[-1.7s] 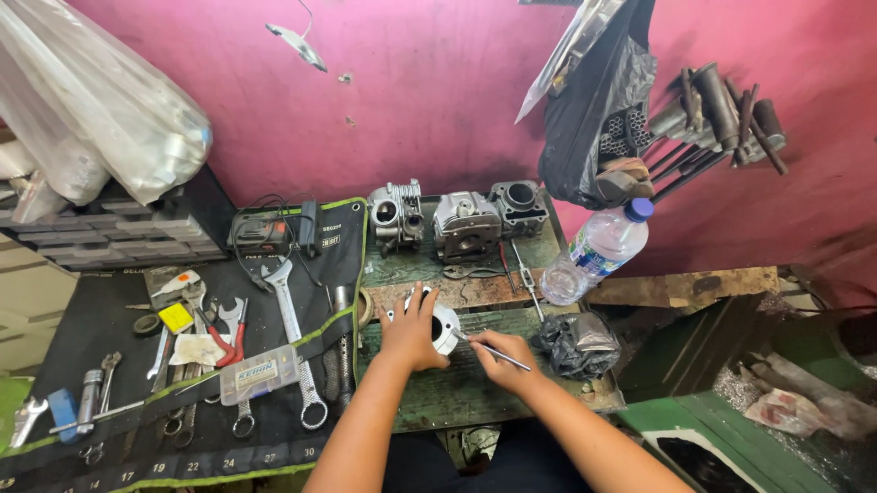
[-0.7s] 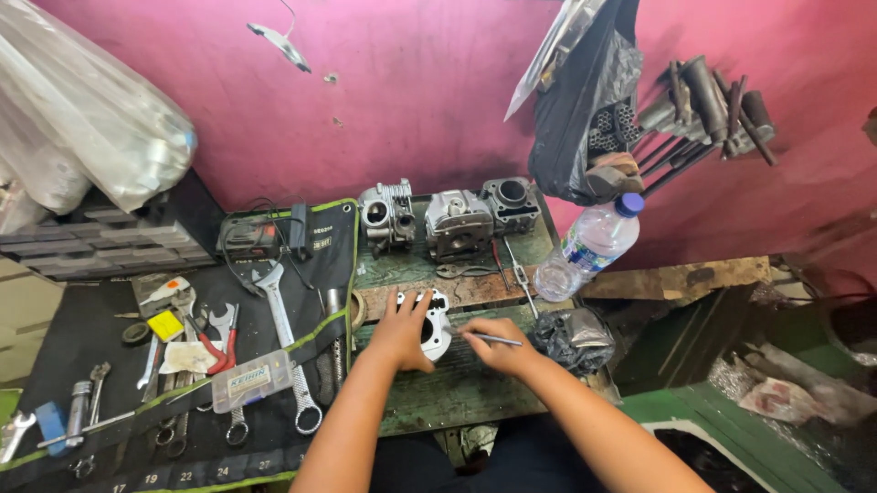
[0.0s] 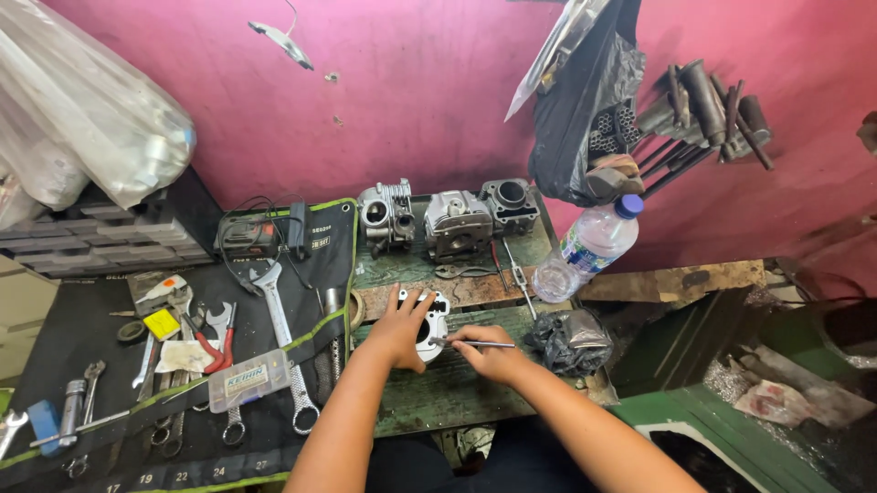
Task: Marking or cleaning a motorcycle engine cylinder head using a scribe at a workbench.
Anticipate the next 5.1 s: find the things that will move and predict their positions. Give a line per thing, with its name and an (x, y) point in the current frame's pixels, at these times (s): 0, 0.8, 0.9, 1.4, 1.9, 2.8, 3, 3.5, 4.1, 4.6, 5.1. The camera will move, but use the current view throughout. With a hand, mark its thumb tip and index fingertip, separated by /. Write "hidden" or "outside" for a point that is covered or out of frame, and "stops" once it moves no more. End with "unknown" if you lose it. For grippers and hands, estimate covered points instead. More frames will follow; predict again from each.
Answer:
thin metal scribe: (480, 344) (476, 362) (479, 350) (475, 370) (489, 327) (489, 314) (489, 322) (486, 316) (494, 320) (486, 328) (491, 336)
right hand: (454, 344)/(448, 343) (448, 355)/(441, 351) (459, 345)/(451, 341) (449, 363)/(442, 359) (461, 329)/(457, 331) (464, 316)/(459, 314) (464, 325)/(458, 325) (464, 318)/(460, 316) (468, 319)/(463, 316) (463, 331)/(457, 330) (466, 339)/(460, 337)

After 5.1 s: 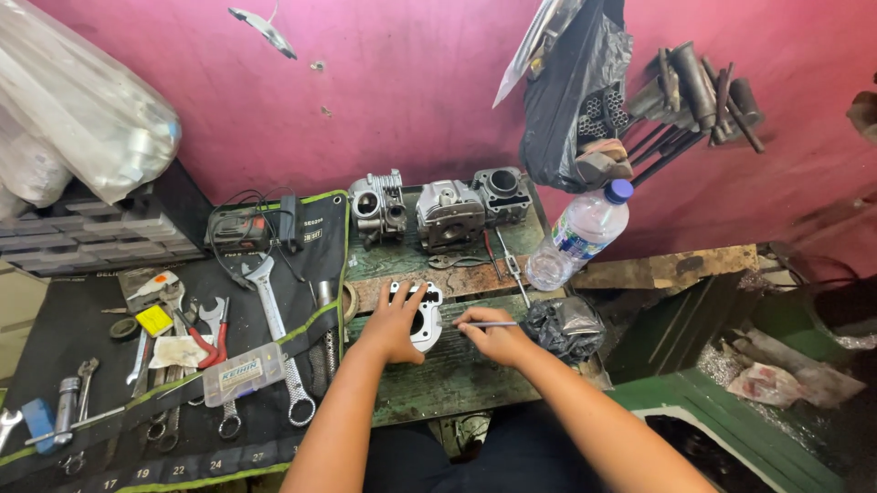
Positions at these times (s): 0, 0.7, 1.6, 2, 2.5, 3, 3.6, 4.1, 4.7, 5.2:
thin metal scribe: (485, 325) (490, 335) (492, 333) (491, 324) (487, 346) (491, 338) (492, 345) (491, 336) (479, 359) (480, 358)
right hand: (460, 328)/(455, 327) (464, 333)/(458, 330) (469, 330)/(462, 316) (471, 320)/(461, 316) (466, 341)/(456, 339) (471, 332)/(460, 331) (470, 338)/(460, 338) (472, 327)/(461, 325) (462, 354)/(452, 349) (464, 351)/(454, 344)

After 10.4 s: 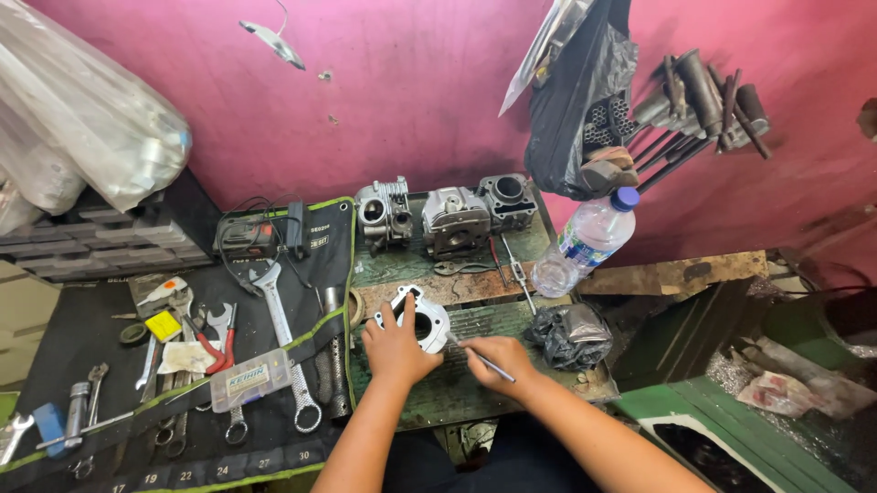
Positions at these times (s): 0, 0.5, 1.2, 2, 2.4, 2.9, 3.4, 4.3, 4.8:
thin metal scribe: (484, 359) (483, 359) (482, 370) (484, 362) (486, 362) (485, 357) (500, 347) (483, 340) (484, 353)
left hand: (444, 357)/(407, 297) (441, 361)/(411, 297) (434, 363)/(412, 296) (424, 368)/(415, 301) (421, 368)/(417, 301) (417, 370)/(418, 302) (449, 366)/(420, 308) (429, 363)/(430, 311) (429, 362)/(432, 311)
right hand: (469, 351)/(460, 349) (468, 350)/(462, 346) (465, 362)/(456, 360) (467, 353)/(458, 351) (467, 353)/(458, 351) (471, 348)/(463, 345) (477, 343)/(469, 335) (458, 337)/(453, 337) (459, 350)/(453, 351)

